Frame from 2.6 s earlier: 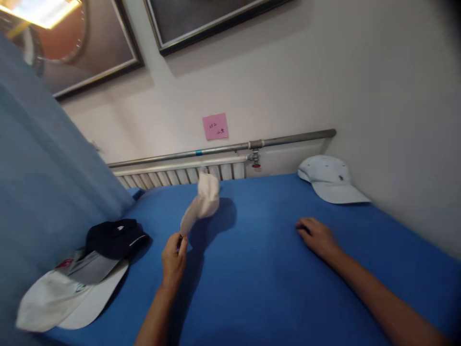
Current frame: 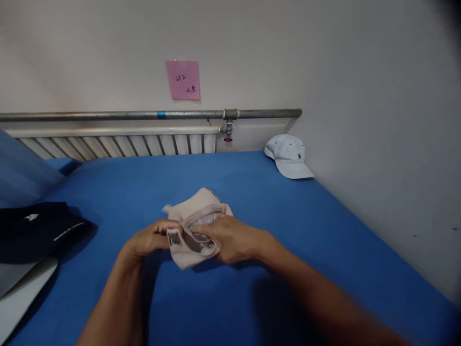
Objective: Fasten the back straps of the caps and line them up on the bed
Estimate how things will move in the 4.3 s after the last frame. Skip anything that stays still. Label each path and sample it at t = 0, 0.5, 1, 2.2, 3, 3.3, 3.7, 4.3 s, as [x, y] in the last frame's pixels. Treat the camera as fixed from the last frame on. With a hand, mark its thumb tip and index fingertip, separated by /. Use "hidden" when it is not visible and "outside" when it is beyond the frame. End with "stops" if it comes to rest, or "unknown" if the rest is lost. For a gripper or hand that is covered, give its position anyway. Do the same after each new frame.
beige baseball cap: [197, 226] [210, 240] [213, 237] [211, 237] [217, 241] [215, 242] [220, 241] [227, 237]
left hand: [180, 247]/[178, 245] [195, 220]/[191, 223] [198, 224]/[195, 223] [196, 212]/[195, 230] [206, 246]/[204, 240] [198, 253]/[205, 247] [199, 245]/[199, 239] [197, 235]/[194, 232]
right hand: [215, 253]/[191, 239] [228, 248]/[212, 232] [223, 266]/[205, 253] [223, 235]/[215, 240] [217, 225]/[220, 224] [219, 225]/[221, 223] [221, 227]/[220, 223] [221, 231]/[219, 226]

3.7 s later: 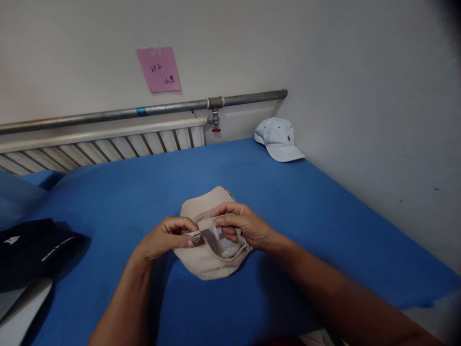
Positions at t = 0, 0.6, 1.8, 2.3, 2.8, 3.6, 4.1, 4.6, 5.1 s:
left hand: [196, 242]/[196, 236] [193, 232]/[190, 230] [196, 225]/[194, 227] [200, 225]/[198, 228] [202, 226]/[200, 230] [202, 236]/[204, 235] [200, 240]/[199, 240] [206, 246]/[205, 250] [207, 248]/[206, 249]
right hand: [216, 221]/[215, 216] [216, 225]/[214, 220] [207, 228]/[208, 225] [211, 224]/[207, 222] [213, 228]/[208, 222] [216, 235]/[212, 227] [209, 245]/[202, 232] [209, 253]/[203, 234] [208, 248]/[218, 248]

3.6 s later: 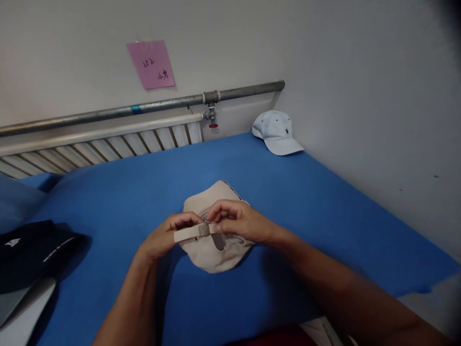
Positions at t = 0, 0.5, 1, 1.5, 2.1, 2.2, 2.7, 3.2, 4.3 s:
left hand: [200, 232]/[202, 231] [198, 235]/[197, 236] [204, 242]/[204, 245] [205, 243]/[204, 244] [190, 245]/[198, 241] [186, 245]/[195, 238] [199, 236]/[196, 237] [205, 247]/[209, 240] [204, 228]/[203, 215]
right hand: [214, 230]/[209, 222] [207, 241]/[200, 228] [208, 248]/[201, 230] [206, 243]/[216, 243] [208, 227]/[219, 230] [209, 226]/[219, 230] [205, 237]/[198, 231] [205, 240]/[202, 241] [220, 226]/[219, 230]

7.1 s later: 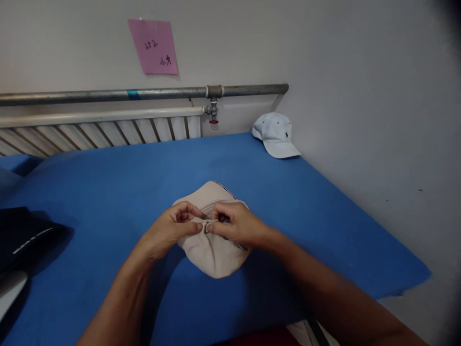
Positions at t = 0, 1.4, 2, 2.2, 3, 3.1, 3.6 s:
beige baseball cap: [213, 232] [214, 233] [216, 232] [216, 231] [209, 239] stops
left hand: [203, 226]/[198, 215] [201, 241]/[205, 220] [202, 242]/[205, 224] [201, 234]/[209, 227] [204, 243]/[204, 247] [197, 242]/[198, 245] [183, 231]/[178, 243]
right hand: [207, 227]/[216, 226] [211, 234]/[209, 232] [214, 229]/[211, 228] [217, 226]/[213, 222] [221, 238]/[213, 231] [229, 246]/[224, 242] [232, 222]/[240, 224]

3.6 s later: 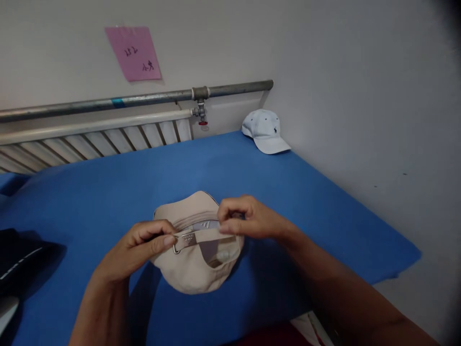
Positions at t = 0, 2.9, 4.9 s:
beige baseball cap: [197, 244] [152, 273] [181, 217]
right hand: [220, 225]/[230, 226] [208, 245]/[193, 237] [211, 211]/[205, 205]

